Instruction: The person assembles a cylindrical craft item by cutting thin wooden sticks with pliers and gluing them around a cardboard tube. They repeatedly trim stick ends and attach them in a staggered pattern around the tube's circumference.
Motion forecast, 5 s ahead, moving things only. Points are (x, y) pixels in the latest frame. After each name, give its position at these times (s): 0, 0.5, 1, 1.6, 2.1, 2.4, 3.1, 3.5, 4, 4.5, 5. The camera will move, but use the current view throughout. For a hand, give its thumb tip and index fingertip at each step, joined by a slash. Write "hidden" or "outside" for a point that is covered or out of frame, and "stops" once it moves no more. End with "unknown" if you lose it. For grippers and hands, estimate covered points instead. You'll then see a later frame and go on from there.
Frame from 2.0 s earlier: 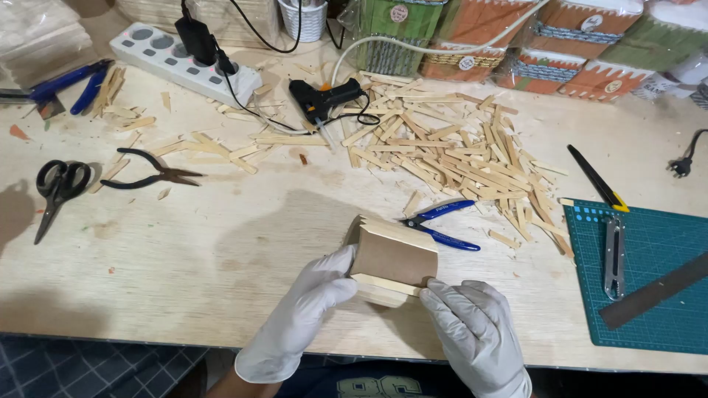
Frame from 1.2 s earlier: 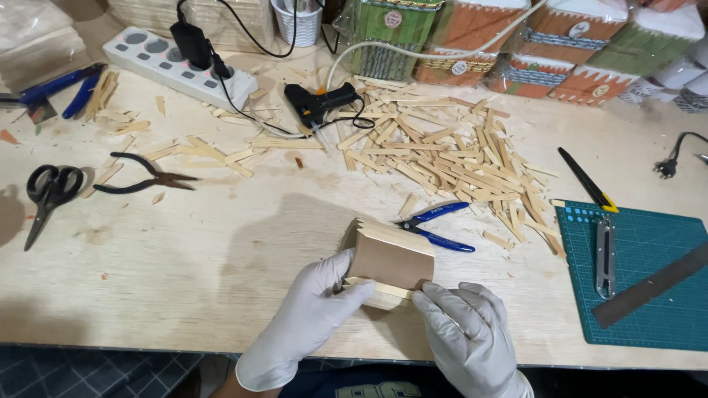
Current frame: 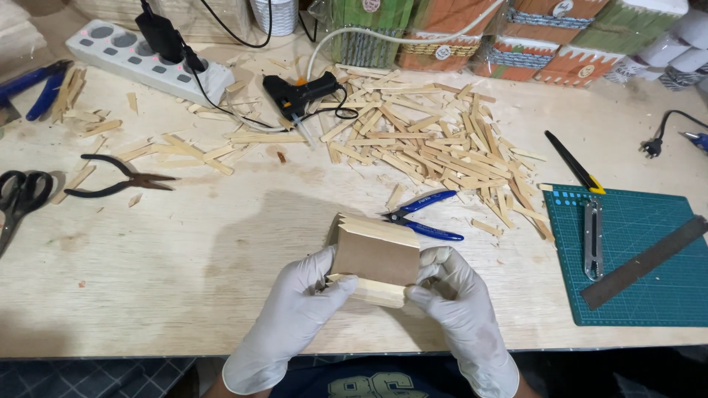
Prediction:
cardboard tube clad with wooden sticks: (374, 260) (362, 249) (345, 240) (362, 247) (360, 211) (384, 230) (398, 264) (394, 307) (436, 279) (397, 271) (323, 208)
left hand: (355, 278)/(369, 253) (349, 273)/(362, 245) (334, 266)/(339, 231) (349, 272)/(348, 233) (346, 235)/(352, 197) (368, 249)/(376, 220) (390, 302)/(383, 266) (394, 354)/(384, 311) (457, 345)/(455, 310) (416, 327)/(411, 303) (333, 251)/(322, 238)
right hand: (407, 293)/(419, 268) (419, 295)/(439, 249) (432, 273)/(452, 307) (385, 276)/(392, 278) (493, 205)/(494, 204) (428, 255)/(412, 236) (430, 314)/(428, 284) (424, 351)/(424, 325) (444, 315)/(445, 299) (432, 352)/(450, 291) (481, 299)/(485, 297)

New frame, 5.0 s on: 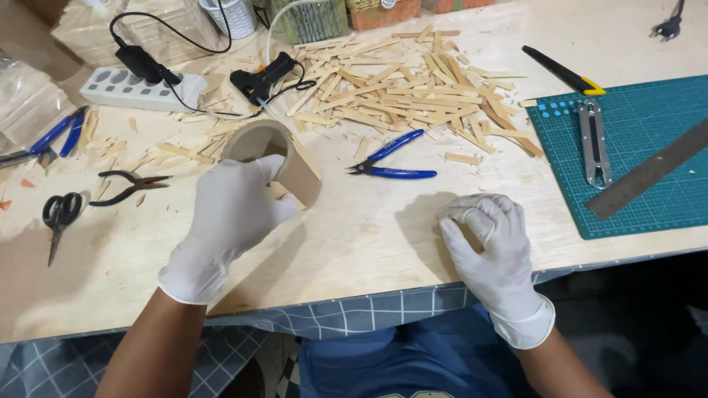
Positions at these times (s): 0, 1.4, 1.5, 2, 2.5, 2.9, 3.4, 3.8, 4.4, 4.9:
cardboard tube clad with wooden sticks: (274, 166) (265, 148) stops
flat wooden craft stick: hidden hidden hidden (447, 85) (443, 68) (423, 79) (361, 141) (348, 139) (361, 149) (383, 129)
left hand: (290, 203)/(276, 192) (405, 285)/(455, 255) (409, 269)/(445, 243) (420, 232)/(438, 231) (415, 220)/(437, 224) (387, 171)/(389, 144) (354, 139)/(368, 135) (341, 134)/(360, 137) (355, 142)/(373, 147) (287, 124)/(290, 92)
right hand: (442, 221)/(447, 218) (449, 187)/(467, 169) (460, 145)/(480, 134) (456, 104)/(460, 101) (470, 83)/(474, 83) (453, 102)/(456, 101) (399, 148)/(409, 141) (398, 192)/(391, 131) (387, 173)/(401, 168) (407, 145)/(419, 150)

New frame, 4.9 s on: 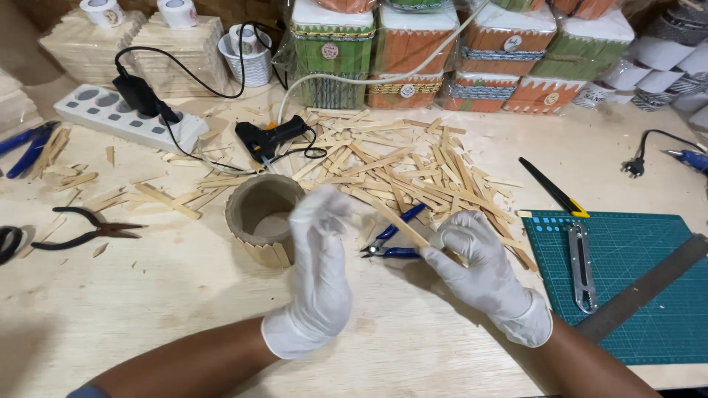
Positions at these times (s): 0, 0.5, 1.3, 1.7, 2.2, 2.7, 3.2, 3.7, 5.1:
cardboard tube clad with wooden sticks: (265, 220) (273, 208) (359, 227) (350, 235) (348, 233) (351, 236) (354, 239) (355, 242) (350, 240)
flat wooden craft stick: (400, 224) (423, 199) (373, 233) (375, 258) (371, 255) (363, 254) (358, 256) stops
left hand: (326, 234)/(326, 190) (314, 239)/(284, 239) (332, 235)/(348, 205) (334, 264)/(352, 241) (324, 255)/(344, 222) (333, 277)/(347, 239) (343, 264)/(355, 241) (338, 263)/(350, 241) (331, 257)/(346, 234)
right hand: (424, 248)/(434, 253) (453, 217)/(454, 218) (412, 237)/(420, 237) (416, 245)/(416, 245) (415, 252)/(421, 256) (405, 257)/(408, 253) (398, 260)/(400, 253) (406, 268)/(408, 257) (397, 273)/(403, 256)

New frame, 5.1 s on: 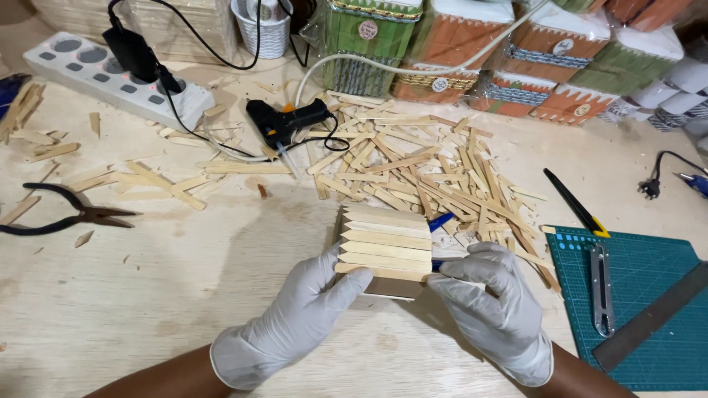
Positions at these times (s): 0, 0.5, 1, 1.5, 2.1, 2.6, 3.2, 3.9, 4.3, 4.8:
cardboard tube clad with wooden sticks: (383, 251) (322, 203) (327, 212) (325, 213) (325, 222) (332, 236) (337, 238) stops
flat wooden craft stick: (389, 273) (336, 214) (344, 224) (342, 226) (349, 250) (357, 266) stops
blue-handled flush cutters: (438, 242) (419, 248) (416, 247) (418, 246) (427, 281) (419, 288) stops
left hand: (367, 273)/(380, 245) (311, 224)/(310, 189) (316, 234)/(319, 204) (319, 238)/(320, 208) (324, 266)/(319, 231) (331, 284)/(323, 247) (334, 285)/(325, 247) (335, 279)/(334, 245) stops
right hand: (430, 290)/(445, 276) (427, 271)/(439, 227) (425, 275)/(435, 203) (419, 264)/(443, 228) (449, 314)/(416, 274) (445, 313)/(408, 300) (437, 313)/(410, 300) (425, 306)/(407, 267) (420, 302)/(408, 264) (417, 295)/(409, 262)

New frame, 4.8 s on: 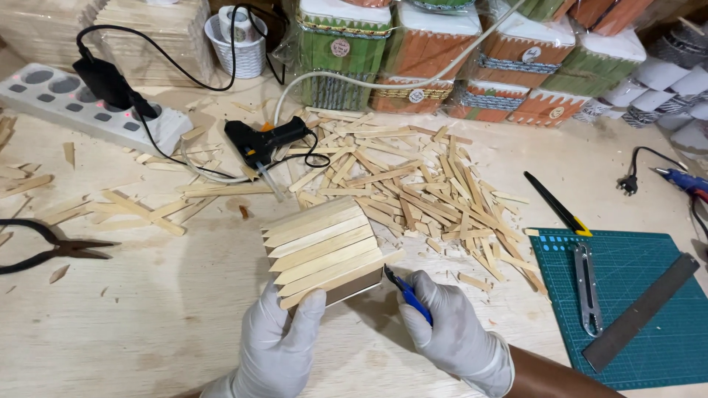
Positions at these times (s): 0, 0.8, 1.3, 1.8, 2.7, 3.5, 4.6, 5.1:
cardboard tube clad with wooden sticks: (324, 253) (246, 211) (282, 247) (258, 238) stops
flat wooden craft stick: (341, 280) (384, 204) (405, 217) (443, 252) (463, 237) (428, 225) (381, 251) (383, 252)
blue-handled flush cutters: (407, 293) (448, 238) (450, 254) (471, 270) (523, 221) (481, 243) (437, 257) (436, 260)
left hand: (318, 294)/(317, 258) (286, 249)/(264, 232) (322, 242)/(287, 191) (465, 274)/(448, 265) (458, 248)/(449, 255) (423, 234)/(424, 249) (387, 253)/(392, 269) (386, 254)/(399, 251)
right hand: (403, 306)/(395, 272) (446, 255)/(425, 254) (447, 274)/(438, 261) (468, 291)/(461, 247) (478, 244)/(485, 217) (504, 261)/(457, 236) (431, 261)/(418, 239) (430, 265)/(415, 240)

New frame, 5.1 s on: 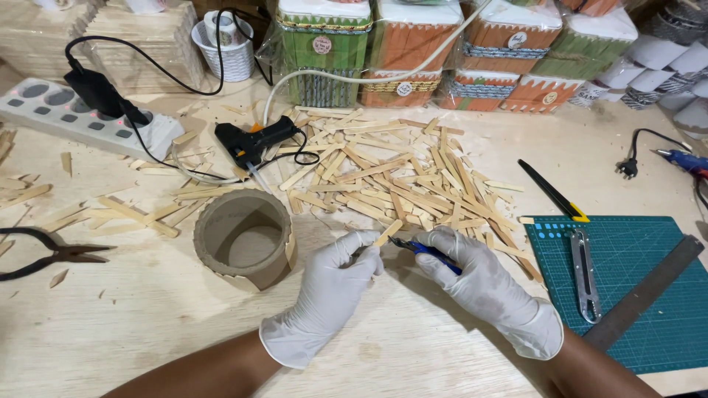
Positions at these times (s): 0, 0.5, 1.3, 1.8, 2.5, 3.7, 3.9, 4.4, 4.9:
flat wooden craft stick: (373, 248) (374, 249) (385, 260) (365, 238) (376, 245) (383, 261) (385, 263) (386, 264) (377, 246)
blue-handled flush cutters: (426, 253) (425, 254) (426, 264) (434, 251) (427, 262) (427, 271) (429, 274) (428, 276) (429, 264)
left hand: (376, 249)/(388, 246) (376, 254)/(388, 243) (383, 260)/(387, 284) (368, 243)/(377, 239) (380, 248)/(381, 258) (387, 263)/(388, 262) (388, 265)/(391, 261) (385, 266)/(389, 257) (374, 250)/(376, 247)
right hand: (419, 259)/(405, 234) (421, 263)/(406, 231) (410, 268)/(403, 240) (419, 261)/(440, 241) (418, 272)/(436, 268) (413, 274)/(404, 255) (413, 277)/(403, 262) (410, 282)/(423, 291) (417, 273)/(423, 258)

